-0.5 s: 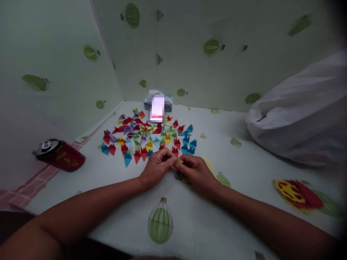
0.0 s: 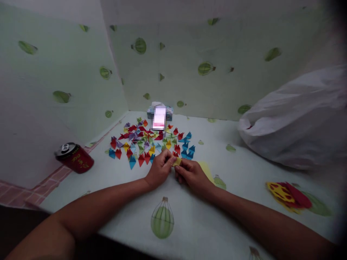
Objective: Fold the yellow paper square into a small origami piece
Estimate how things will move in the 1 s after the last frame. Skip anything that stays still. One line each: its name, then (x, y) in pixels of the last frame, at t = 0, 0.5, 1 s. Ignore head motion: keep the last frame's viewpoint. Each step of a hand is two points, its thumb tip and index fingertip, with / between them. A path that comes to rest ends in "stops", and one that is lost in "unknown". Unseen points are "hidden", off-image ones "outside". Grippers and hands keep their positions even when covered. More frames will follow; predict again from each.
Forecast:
left hand: (176, 157)/(172, 163) (178, 160)/(172, 166) (178, 164)/(172, 170)

